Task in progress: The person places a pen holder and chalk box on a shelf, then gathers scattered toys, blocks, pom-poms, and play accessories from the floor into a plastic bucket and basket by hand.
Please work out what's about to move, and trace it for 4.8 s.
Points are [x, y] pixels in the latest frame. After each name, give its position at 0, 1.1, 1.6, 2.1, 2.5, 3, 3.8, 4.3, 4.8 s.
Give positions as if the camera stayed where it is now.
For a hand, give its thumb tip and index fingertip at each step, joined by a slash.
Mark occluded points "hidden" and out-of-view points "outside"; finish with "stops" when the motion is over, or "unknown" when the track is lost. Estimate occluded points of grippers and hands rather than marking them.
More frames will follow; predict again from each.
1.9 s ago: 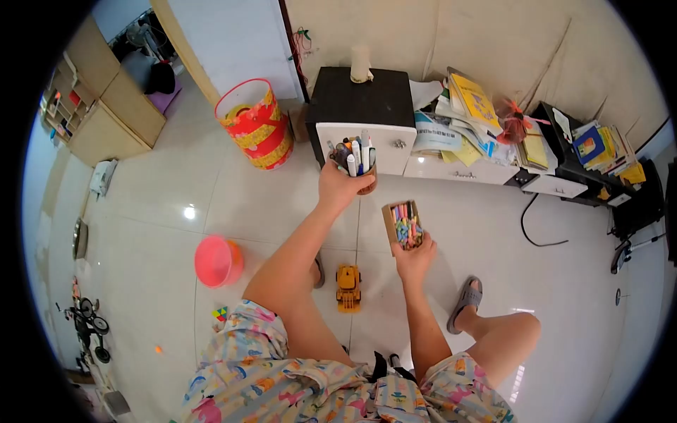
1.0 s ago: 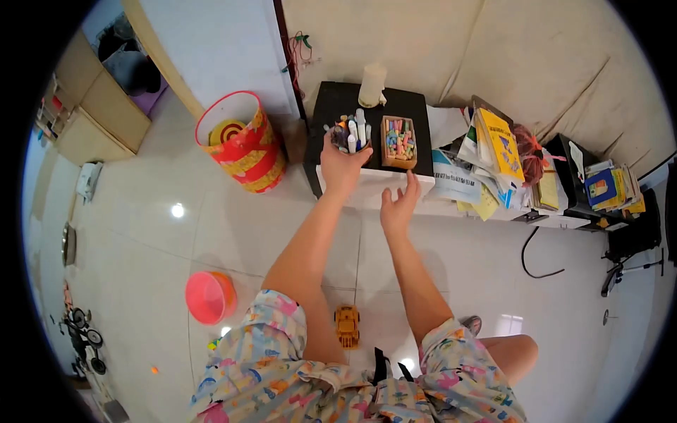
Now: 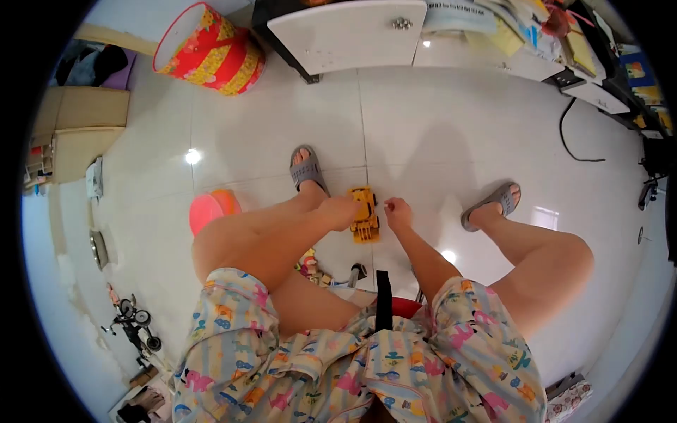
yellow toy bulldozer: [364, 214] [364, 214] [361, 211] [364, 196] [388, 121] [271, 24] outside outside [250, 20]
left hand: [350, 220]/[358, 207] [354, 34]/[351, 8] [364, 107]/[360, 95] [372, 107]/[366, 98] [379, 75]/[363, 53] [244, 2]/[231, 16] outside outside [239, 14]/[203, 31]
right hand: [387, 208]/[387, 201] outside [355, 221]/[379, 200] [360, 211]/[380, 193] [379, 125]/[395, 114] [290, 8]/outside outside outside [282, 12]/[283, 5]

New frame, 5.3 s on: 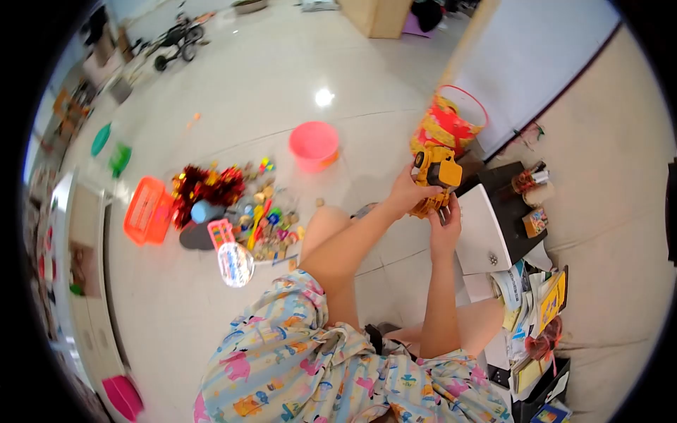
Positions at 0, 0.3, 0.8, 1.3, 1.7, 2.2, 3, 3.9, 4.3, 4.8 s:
yellow toy bulldozer: [435, 180] [379, 218] [348, 239] [249, 264] [242, 278] [251, 262] stops
pink plastic bucket: [314, 146] [314, 146] [314, 146] [314, 146] [314, 146] [314, 146] [314, 146] [289, 162] stops
left hand: [440, 191]/[418, 163] [383, 234]/[372, 208] [358, 252]/[340, 230] [256, 266]/[246, 262] [245, 272]/[242, 276] [244, 276]/[245, 281] [266, 266]/[263, 267] [283, 249]/[278, 253] [283, 231]/[282, 240] [281, 218]/[278, 224]
right hand: [432, 210]/[452, 194] [385, 244]/[404, 224] [351, 258]/[359, 236] [316, 250]/[316, 250] [317, 285]/[317, 285] [322, 265]/[322, 267] [308, 248]/[309, 246] [286, 198]/[284, 184] [280, 204]/[275, 187] [292, 169]/[294, 164]

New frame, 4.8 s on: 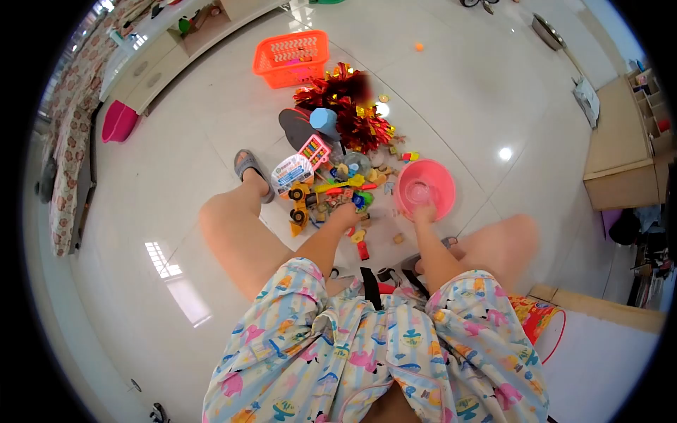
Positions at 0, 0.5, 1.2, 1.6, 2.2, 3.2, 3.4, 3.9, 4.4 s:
yellow toy shovel: [343, 184] [343, 184] [355, 189] [351, 174] [326, 183] [333, 182] [334, 182] [357, 162] [289, 149]
red toy spoon: [354, 188] [354, 188] [367, 181] [374, 176] [318, 182] [325, 180] [326, 179] [351, 155] [280, 151]
blue toy shovel: [359, 200] [359, 200] [359, 200] [356, 198] [352, 195] [340, 182] [341, 183] [365, 167] [297, 152]
green toy shovel: [366, 198] [366, 198] [366, 198] [366, 198] [366, 198] [357, 194] [356, 199] [371, 183] [280, 174]
left hand: [359, 216]/[353, 214] [334, 201]/[332, 193] [335, 188]/[337, 174] [364, 191]/[364, 197] [337, 202]/[332, 199] [338, 201]/[333, 193] [337, 200]/[330, 192] [356, 186]/[354, 177] [289, 172]/[282, 164]
right hand: [418, 200]/[425, 197] [368, 195]/[365, 181] [372, 182]/[364, 176] [384, 196]/[384, 187] [356, 205]/[363, 197] [362, 199]/[368, 185] [362, 206]/[368, 194] [372, 168]/[372, 169] [352, 184]/[352, 185]

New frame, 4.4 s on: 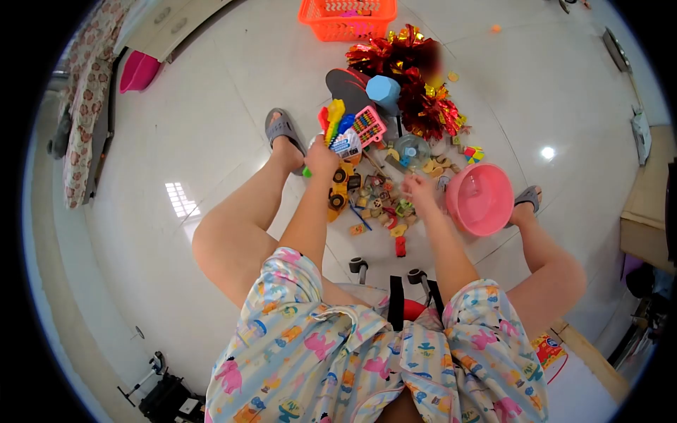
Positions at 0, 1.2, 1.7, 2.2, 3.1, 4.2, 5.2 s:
yellow toy shovel: [334, 118] [325, 150] stops
red toy spoon: [324, 119] [308, 159] stops
blue toy shovel: [345, 125] [337, 148] stops
red toy block: [400, 246] [400, 246] [399, 216] [392, 207] hidden hidden hidden
handful of wooden blocks: [379, 196] [379, 196] [379, 196] [379, 196] [379, 196] [400, 183] [484, 205]
left hand: [332, 150]/[325, 138] [376, 229]/[352, 198] [388, 225]/[375, 191] [399, 210]/[390, 193] [418, 195]/[412, 175] [399, 203]/[402, 171] [486, 228]/[495, 188]
right hand: [406, 177]/[405, 177] [417, 244]/[443, 228] [392, 223]/[419, 199] [389, 216]/[397, 198] [475, 200]/[489, 193] [396, 197]/[410, 172] [494, 208]/[499, 195]

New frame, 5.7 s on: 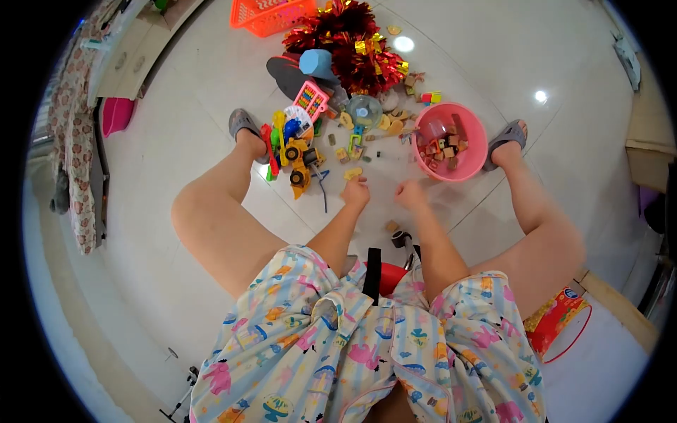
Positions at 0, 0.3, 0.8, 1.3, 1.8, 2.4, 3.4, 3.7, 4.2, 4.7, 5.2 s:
handful of wooden toy pieces: hidden hidden hidden hidden hidden [363, 132] [363, 148] [364, 153] [439, 135] [450, 145] [450, 145]
left hand: [361, 186]/[364, 179] [352, 206]/[343, 201] [356, 175]/[344, 168] [386, 145]/[385, 130] [415, 130]/[412, 126] [404, 127]/[396, 120] [363, 155]/[354, 138] [371, 157]/[366, 143] [436, 152]/[429, 119] [330, 179]/[312, 169] [321, 171]/[305, 174]
right hand: [398, 194]/[399, 189] [390, 227]/[393, 220] [386, 175]/[388, 163] [389, 166]/[401, 155] [447, 152]/[457, 150] [437, 142]/[442, 136] [362, 155]/[365, 138] [364, 154]/[367, 142] [442, 138]/[448, 127] [386, 158]/[394, 144] [399, 149]/[411, 130]

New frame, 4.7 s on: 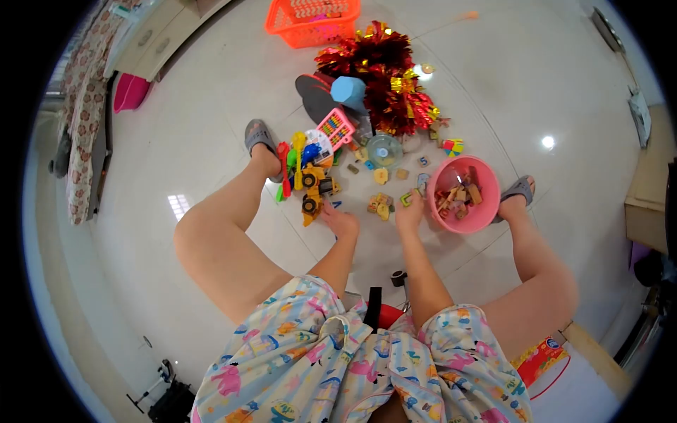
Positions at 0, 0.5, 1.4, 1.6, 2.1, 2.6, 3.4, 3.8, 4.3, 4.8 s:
yellow toy bulldozer: [314, 192] [300, 191] [316, 191] stops
handful of wooden number and fruit blocks: [381, 205] [381, 205] [384, 210] [379, 200] [377, 186] [376, 188] [405, 180] [477, 186] [466, 203] [466, 203]
clear round plastic lid: [383, 151] [383, 151] [383, 151] [383, 151] [383, 151] [383, 151] [383, 151] [383, 151] [383, 151] [376, 189]
left hand: [343, 212]/[326, 199] [334, 200]/[317, 200] [365, 183]/[357, 167] [351, 174]/[348, 153] [362, 200]/[366, 171] [371, 200]/[368, 176] [411, 189]/[412, 168] [487, 206]/[490, 176] [371, 190]/[366, 183] [362, 153]/[357, 145]
right hand: [401, 201]/[411, 189] [414, 193]/[429, 176] [378, 218]/[403, 205] [375, 210]/[399, 188] [378, 193]/[394, 172] [376, 186]/[386, 179] [412, 173]/[412, 170] [492, 186]/[494, 182] [400, 158]/[409, 152] [388, 189]/[392, 182]

